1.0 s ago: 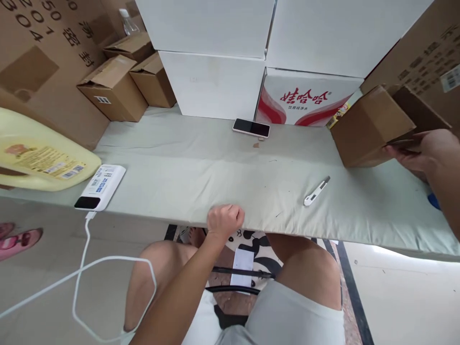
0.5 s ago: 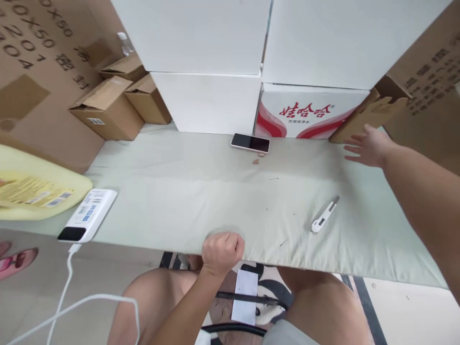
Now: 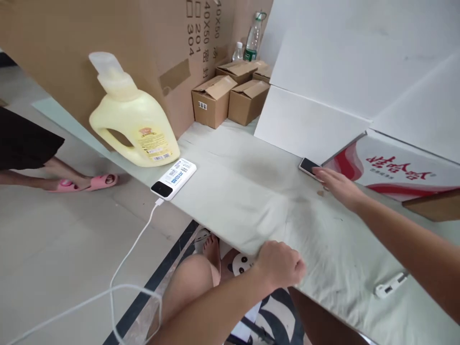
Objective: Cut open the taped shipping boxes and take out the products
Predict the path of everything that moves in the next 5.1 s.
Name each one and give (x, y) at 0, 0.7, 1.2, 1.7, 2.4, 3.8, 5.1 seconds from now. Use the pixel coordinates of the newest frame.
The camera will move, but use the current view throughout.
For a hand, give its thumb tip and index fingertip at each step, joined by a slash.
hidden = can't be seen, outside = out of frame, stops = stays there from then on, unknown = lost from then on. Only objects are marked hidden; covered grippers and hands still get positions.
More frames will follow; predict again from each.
taped cardboard box with small white label: (213, 101) (212, 99) (242, 143) (344, 235) (340, 237) (331, 237) (359, 262)
white utility knife: (392, 284) hidden hidden hidden outside (431, 294) hidden
left hand: (295, 261)/(290, 266) (269, 216)/(250, 213) (243, 184)/(237, 199) (313, 215)/(308, 194) (307, 218)/(304, 204) (303, 221)/(312, 208) (315, 236)/(300, 234)
right hand: (318, 171)/(310, 171) (203, 112)/(207, 100) (261, 161)/(262, 144) unknown

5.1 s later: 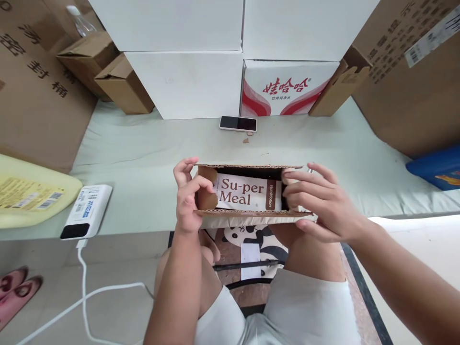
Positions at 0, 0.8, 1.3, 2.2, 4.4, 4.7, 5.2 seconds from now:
taped cardboard box with small white label: (248, 192) (239, 182) (249, 171) (179, 137) (179, 133) stops
white Super Meal carton: (247, 194) (228, 184) (249, 168) hidden (334, 111) (333, 101) (333, 101)
left hand: (187, 199)/(206, 197) (187, 204)/(187, 196) (224, 232)/(198, 165) (189, 171)/(146, 156) (240, 198)/(237, 188) (237, 198)/(235, 189) (244, 199)/(242, 188)
right hand: (294, 221)/(289, 213) (243, 202)/(223, 176) (263, 185)/(231, 159) unknown

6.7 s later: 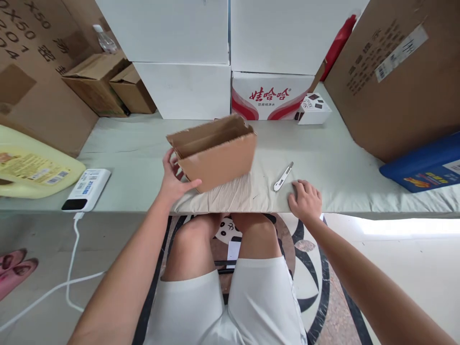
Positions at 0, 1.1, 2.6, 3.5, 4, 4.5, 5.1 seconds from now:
taped cardboard box with small white label: (214, 153) (232, 165) (232, 166) (231, 164) (232, 166) (235, 171) (229, 170)
left hand: (201, 182)/(173, 149) (206, 152)/(201, 141) (217, 154)/(206, 137) (213, 153)/(200, 139) (209, 151)/(197, 139) (210, 154)/(203, 139) (211, 150)/(201, 136)
right hand: (292, 193)/(291, 185) (245, 152)/(252, 162) (250, 157)/(242, 142) (250, 152)/(253, 139) (251, 150)/(252, 140) (255, 187)/(261, 151) (245, 195)/(254, 163)

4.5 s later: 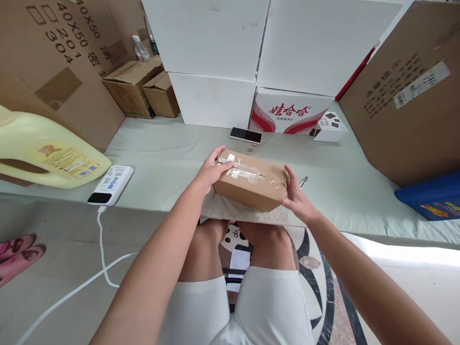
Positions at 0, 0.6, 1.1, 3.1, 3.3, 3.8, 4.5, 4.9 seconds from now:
taped cardboard box with small white label: (251, 180) (245, 178) (248, 187) (332, 123) stops
plain taped cardboard box: (162, 94) (162, 94) (162, 94) (162, 94) (162, 94) (162, 94) (161, 99) (162, 129)
left hand: (233, 162)/(227, 148) (235, 159)/(224, 144) (224, 181)/(222, 167) (240, 195)/(238, 187) (238, 195)/(237, 189) (166, 112)/(161, 103) (170, 104)/(151, 88) (177, 142)/(159, 127)
right hand: (278, 200)/(282, 164) (263, 205)/(273, 174) (266, 218)/(277, 183) (295, 154)/(308, 143) (249, 204)/(248, 189) (240, 211)/(240, 197) (243, 209)/(239, 195) (243, 208)/(242, 196)

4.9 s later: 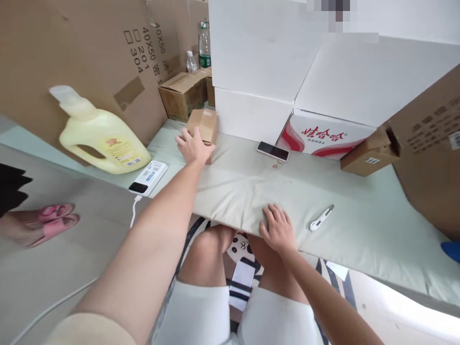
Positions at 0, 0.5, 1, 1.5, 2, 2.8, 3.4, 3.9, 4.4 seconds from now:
white utility knife: (321, 218) (322, 214) (333, 224) (359, 221) (348, 221) (343, 223) (382, 232) (319, 214) (315, 203)
plain taped cardboard box: (202, 132) (269, 193) (272, 197) (270, 203) (270, 202) (269, 201) (270, 201) stops
left hand: (212, 146)/(200, 130) (244, 194)/(244, 184) (249, 190)/(247, 183) (281, 193)/(285, 186) (279, 194)/(286, 184) (280, 193)/(285, 186) (278, 194)/(287, 187) (266, 204)/(266, 191) (269, 211)/(266, 193)
right hand: (263, 220)/(263, 208) (309, 222)/(308, 213) (336, 232)/(335, 220) (346, 219)/(349, 213) (322, 209)/(318, 207) (314, 217)/(313, 214) (347, 216)/(348, 220) (327, 216)/(322, 209) (308, 205)/(303, 203)

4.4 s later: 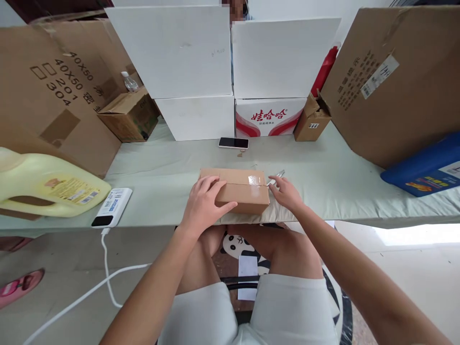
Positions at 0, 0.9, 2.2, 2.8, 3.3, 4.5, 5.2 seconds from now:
white utility knife: (275, 179) (301, 187) (316, 186) (299, 183) stops
plain taped cardboard box: (235, 191) (235, 190) (234, 190) (233, 189) (231, 197) (245, 186) (243, 188)
left hand: (231, 200)/(225, 185) (237, 179)/(240, 171) (237, 181)/(238, 170) (210, 190)/(202, 188) (194, 201)/(204, 200) unknown
right hand: (269, 183)/(267, 183) (287, 177)/(279, 181) (292, 180)/(293, 183) (281, 188)/(273, 186) (256, 206)/(249, 209) (276, 195)/(284, 181) (279, 195)/(281, 189)

